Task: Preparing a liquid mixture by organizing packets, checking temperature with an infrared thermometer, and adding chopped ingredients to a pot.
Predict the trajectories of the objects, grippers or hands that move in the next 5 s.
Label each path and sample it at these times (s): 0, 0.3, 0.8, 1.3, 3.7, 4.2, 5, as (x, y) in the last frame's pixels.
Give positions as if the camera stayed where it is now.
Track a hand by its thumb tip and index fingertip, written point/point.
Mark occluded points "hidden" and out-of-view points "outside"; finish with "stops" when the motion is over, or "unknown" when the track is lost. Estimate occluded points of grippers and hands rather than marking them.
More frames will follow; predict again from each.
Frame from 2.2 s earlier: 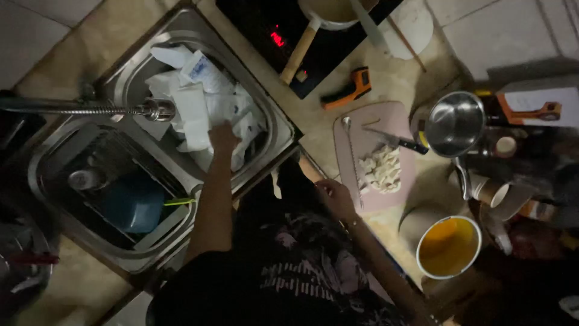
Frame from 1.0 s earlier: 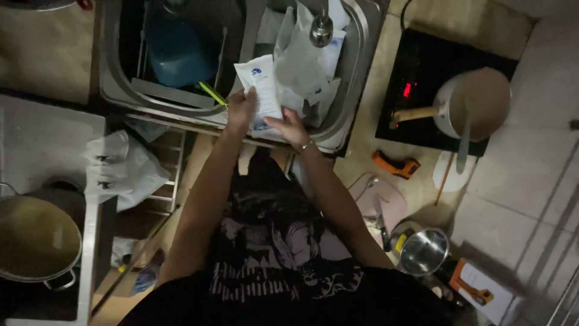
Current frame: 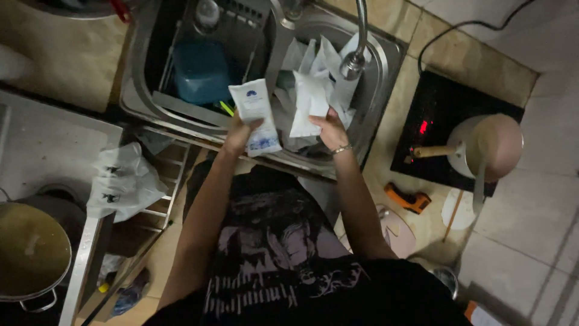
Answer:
metal tray: hidden hidden hidden hidden hidden (307, 154) (286, 136)
white and blue gel packet: (255, 118) (267, 114) (271, 112) (279, 114) (214, 166) (203, 176) (265, 116)
white and blue gel packet: (310, 104) (279, 105) (281, 107) (282, 111) (206, 165) (197, 175) (261, 112)
left hand: (263, 120)/(259, 106) (262, 106)/(277, 97) (262, 90)/(281, 83) (262, 93)/(283, 93) (213, 168)/(208, 154) (204, 178)/(201, 165) (269, 112)/(268, 104)
right hand: (310, 117)/(311, 102) (286, 135)/(282, 122) (269, 110)/(277, 81) (283, 104)/(294, 101) unknown

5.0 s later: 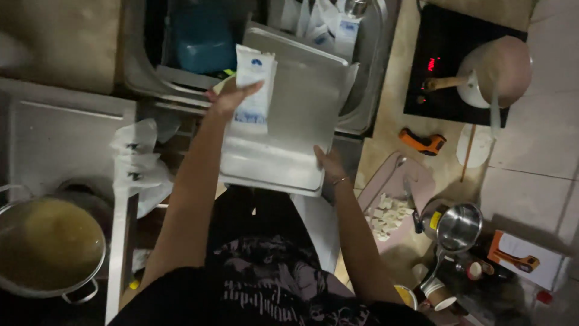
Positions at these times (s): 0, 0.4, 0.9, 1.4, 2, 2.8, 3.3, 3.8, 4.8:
metal tray: (282, 110) (275, 116) (259, 109) stops
white and blue gel packet: (259, 92) (247, 86) hidden hidden hidden hidden hidden hidden hidden
white and blue gel packet: (252, 89) (241, 79) (245, 59) (234, 82) stops
white and blue gel packet: hidden hidden hidden hidden (283, 68) (276, 78) (280, 83) stops
white and blue gel packet: hidden hidden hidden hidden hidden (334, 14) (355, 59) (312, 37) (297, 77)
left hand: (262, 87)/(259, 78) (252, 87)/(230, 55) (261, 93)/(258, 53) (270, 94)/(247, 63) (286, 104)/(282, 80) (301, 96)/(286, 64) (343, 93)/(331, 79) (320, 55)/(316, 56) (306, 69)/(297, 62)
right hand: (316, 148)/(314, 153) (307, 154)/(310, 163) (334, 119)/(333, 123) (334, 46)/(331, 43) (294, 77)/(297, 74) (330, 25)/(344, 9) (377, 53)/(371, 41) (375, 20)/(379, 13) (307, 110)/(308, 104)

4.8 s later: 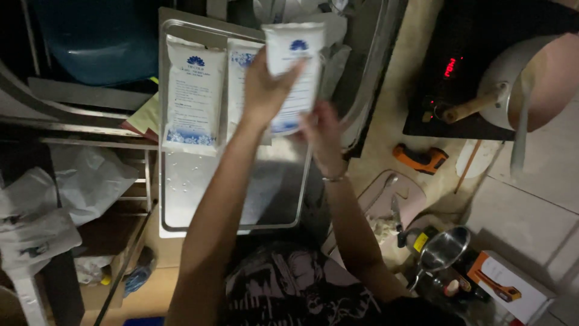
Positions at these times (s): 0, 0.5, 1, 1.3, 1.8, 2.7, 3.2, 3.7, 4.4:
white and blue gel packet: (293, 78) (256, 87) (258, 80) (248, 83) stops
white and blue gel packet: hidden hidden hidden (399, 10) (345, 95) (303, 101) outside hidden hidden
left hand: (304, 66)/(295, 57) (287, 99)/(268, 57) (298, 100)/(275, 55) (327, 75)/(298, 21) (345, 124)/(346, 105) (299, 136)/(300, 132) (274, 23)/(279, 1) outside (297, 5)/outside
right hand: (304, 117)/(307, 108) (287, 115)/(286, 107) unknown

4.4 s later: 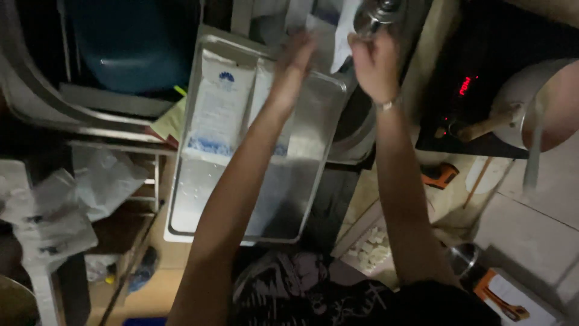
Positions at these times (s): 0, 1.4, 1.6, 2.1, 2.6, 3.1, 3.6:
pale blue printed gel packet: (346, 34) (330, 85) (339, 82) (333, 81) (324, 70) (322, 83) (324, 111)
left hand: (307, 41)/(309, 31) (320, 84)/(311, 75) (326, 70)/(319, 68) (332, 56)/(329, 39) (320, 66)/(318, 40) (328, 74)/(322, 70) (317, 140)/(307, 128)
right hand: (347, 43)/(347, 37) (332, 74)/(337, 50) (336, 59)/(348, 34) (360, 38)/(345, 33) (359, 25)/(345, 21) (342, 49)/(344, 46) (340, 76)/(336, 83)

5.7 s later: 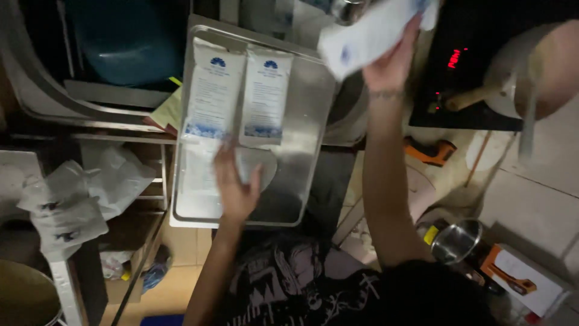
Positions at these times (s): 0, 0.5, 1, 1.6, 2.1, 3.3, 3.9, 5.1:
white and blue gel packet: (373, 34) (322, 100) (301, 104) (299, 107) (297, 123) stops
crumpled pale blue gel packet: hidden hidden hidden hidden hidden (294, 62) (296, 68) (291, 75)
left hand: (262, 164)/(233, 141) (321, 141)/(317, 132) (307, 144)/(282, 126) (319, 140)/(308, 107) (312, 137)/(307, 105) (291, 90)/(289, 79) (301, 68)/(295, 49) (283, 48)/(284, 45)
right hand: (412, 24)/(391, 12) (324, 108)/(330, 89) (317, 82)/(331, 76) (269, 19)/outside (275, 11)/(275, 5) (321, 73)/(313, 58) (312, 64)/(316, 49) (318, 56)/(313, 59)

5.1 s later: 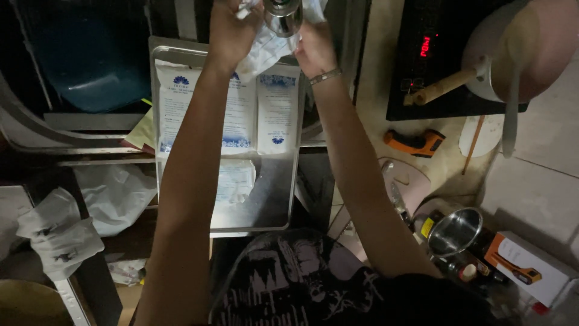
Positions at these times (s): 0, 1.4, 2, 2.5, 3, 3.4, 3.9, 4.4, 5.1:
metal tray: (226, 138) (226, 138) (220, 137) (217, 125) (210, 125) stops
white and blue gel packet: hidden hidden (319, 53) (337, 88) (280, 101) (271, 103) (272, 94) (257, 92) (249, 103)
left hand: (259, 9)/(261, 6) (140, 120)/(130, 117) (163, 165)/(164, 169) (169, 156)/(165, 153) (254, 91)/(278, 69) (251, 101)/(266, 84) (273, 128)/(272, 126) (281, 106)/(254, 70) (256, 143)/(235, 119)
right hand: (298, 17)/(293, 23) (306, 77)/(303, 73) (305, 50)/(298, 55) (332, 87)/(334, 90) (278, 104)/(294, 61) (273, 93)/(290, 59) (274, 82)/(272, 76) (306, 63)/(302, 61) (281, 68)/(286, 67)

